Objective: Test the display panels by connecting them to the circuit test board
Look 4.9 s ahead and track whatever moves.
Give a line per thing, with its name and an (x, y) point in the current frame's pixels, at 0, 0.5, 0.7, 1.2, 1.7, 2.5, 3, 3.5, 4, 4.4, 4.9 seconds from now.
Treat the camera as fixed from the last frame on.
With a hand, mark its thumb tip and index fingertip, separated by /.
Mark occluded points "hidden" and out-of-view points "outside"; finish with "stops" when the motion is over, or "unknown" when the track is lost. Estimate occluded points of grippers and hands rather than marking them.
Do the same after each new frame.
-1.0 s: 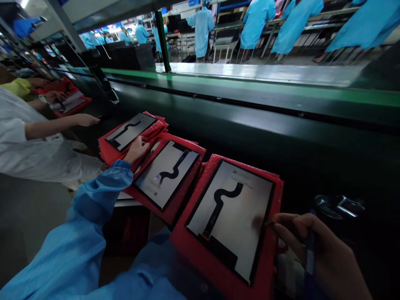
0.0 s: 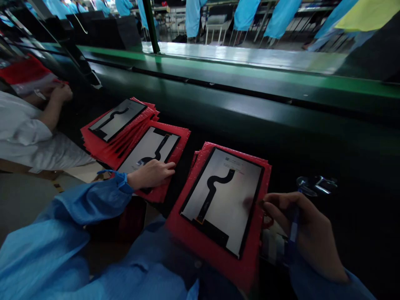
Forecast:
blue pen: (294, 227) (291, 233) (317, 234) (264, 261) (263, 266) (337, 265) (320, 238) (309, 247) (313, 251) (309, 251) (292, 239)
orange test board ribbon cable: (264, 208) (268, 212) (252, 206) (252, 206) (252, 206) (280, 232) (264, 209) (255, 213) (259, 216) (258, 217) hidden
left hand: (168, 176)/(171, 175) (167, 183)/(164, 184) (187, 183)/(191, 180) (202, 187)/(199, 170) (202, 188)/(200, 172) (251, 178)/(230, 182) (241, 181)/(242, 206) (246, 195)/(245, 198) (250, 210)/(245, 215) (251, 212)/(245, 218) (249, 214)/(242, 213)
right hand: (264, 202)/(278, 209) (266, 197)/(279, 202) (302, 197)/(307, 195) (216, 211)/(226, 229) (219, 216)/(228, 238) (290, 241)/(304, 238) (267, 209)/(264, 202) (257, 213)/(279, 220) (261, 216)/(280, 223) (256, 217)/(280, 225) (255, 220)/(280, 224)

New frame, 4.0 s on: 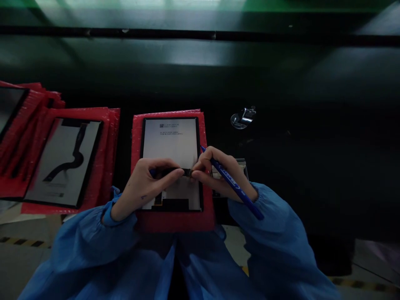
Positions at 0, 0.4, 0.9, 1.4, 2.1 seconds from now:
blue pen: (232, 183) (230, 184) (221, 179) (230, 188) (166, 203)
orange test board ribbon cable: (193, 173) (192, 175) hidden hidden (206, 165)
left hand: (185, 171)/(183, 178) (186, 173)/(185, 180) (186, 174)/(184, 175) (177, 171)/(177, 170) (145, 199)/(136, 210)
right hand: (190, 174)/(209, 171) (188, 177)/(209, 173) (190, 178)/(210, 172) (192, 174)/(207, 170) (158, 209)/(147, 189)

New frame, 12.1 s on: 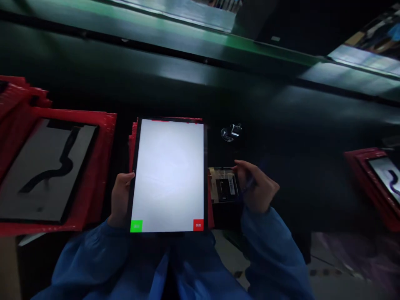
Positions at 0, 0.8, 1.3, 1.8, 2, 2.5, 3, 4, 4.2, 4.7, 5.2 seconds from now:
display panel with black flex cable: (169, 177) (167, 180) (147, 202) (165, 188) (166, 176) (164, 175) (164, 175) (164, 175) (164, 175) (131, 181) (37, 182)
red bubble-wrap sleeve: (171, 175) (171, 175) (171, 175) (171, 175) (171, 175) (171, 175) (171, 175) (171, 175) (171, 175) (134, 186) (43, 184)
blue pen: (251, 180) (243, 188) (226, 137) (256, 149) (254, 156) (218, 179) (216, 177) (223, 174) (222, 174) (221, 176) (222, 180)
orange test board ribbon cable: hidden hidden hidden (219, 168) (218, 175) (198, 174) (192, 177) (202, 171) (200, 170) (198, 170) (202, 167)
left hand: (138, 172)/(140, 180) (135, 167)/(136, 182) (113, 181)/(136, 158) (129, 167)/(160, 159) (138, 161)/(162, 155) (196, 181)/(200, 158) (190, 180)/(190, 181) (114, 165)/(114, 174) (126, 168)/(122, 175) (104, 170)/(103, 170) outside
right hand: (239, 168)/(234, 163) (230, 172)/(224, 171) (198, 151)/(191, 152) (222, 143)/(233, 133) (230, 157)/(242, 151) (194, 179)/(210, 175) (194, 177)/(209, 175) (201, 168)/(215, 170) (201, 169)/(215, 171) (199, 169)/(212, 170) (203, 169)/(213, 165)

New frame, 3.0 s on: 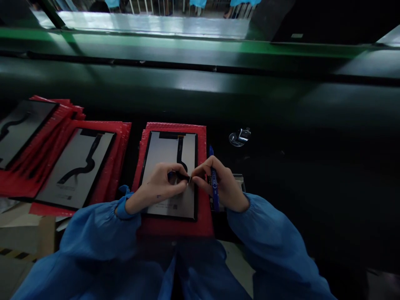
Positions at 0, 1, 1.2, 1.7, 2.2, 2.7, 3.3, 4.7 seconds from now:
display panel with black flex cable: (169, 175) (169, 175) (169, 175) (137, 179) (70, 175) (74, 169) stops
red bubble-wrap sleeve: (171, 181) (171, 181) (171, 181) (138, 185) (73, 178) (73, 170) stops
blue pen: (214, 179) (221, 176) (221, 177) (220, 179) (219, 183) (199, 211) (198, 208) (218, 189)
orange test board ribbon cable: (191, 178) (202, 174) (201, 173) (199, 172) (202, 170) (192, 186) (192, 186) (190, 177)
left hand: (188, 181)/(189, 182) (125, 164)/(125, 173) (134, 168)/(132, 174) (115, 168)/(116, 168) (35, 156)/(33, 162) (167, 148)/(170, 148) (171, 160)/(167, 159) (182, 177)/(180, 179)
right hand: (192, 179)/(207, 177) (200, 170)/(214, 173) (200, 171)/(214, 174) (197, 171)/(212, 173) (200, 171)/(211, 168) (165, 191)/(178, 202) (166, 194)/(179, 206) (188, 176)/(207, 179)

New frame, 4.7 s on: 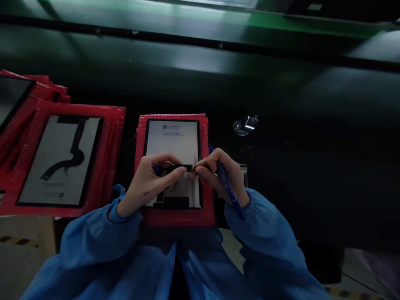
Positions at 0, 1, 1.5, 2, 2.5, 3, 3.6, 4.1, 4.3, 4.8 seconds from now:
blue pen: (226, 182) (231, 188) (227, 186) (233, 188) (230, 189) (226, 189) (188, 214) (175, 194) (171, 190) (169, 187)
orange test board ribbon cable: (195, 169) (196, 173) (197, 175) (196, 174) (194, 176) (195, 178) (213, 164) stops
left hand: (185, 169)/(183, 172) (187, 171)/(185, 177) (190, 172)/(187, 178) (188, 172)/(186, 179) (190, 174)/(187, 181) (192, 178)/(193, 181) (154, 176)/(141, 172) (152, 167)/(152, 164) (153, 168)/(153, 165) (152, 167)/(152, 162)
right hand: (194, 168)/(213, 171) (196, 171)/(215, 175) (196, 172)/(213, 175) (195, 175)/(214, 174) (193, 176)/(214, 177) (195, 176)/(214, 178) (171, 207)/(170, 187) (168, 195)/(157, 178) (166, 191)/(155, 175) (165, 189)/(154, 173)

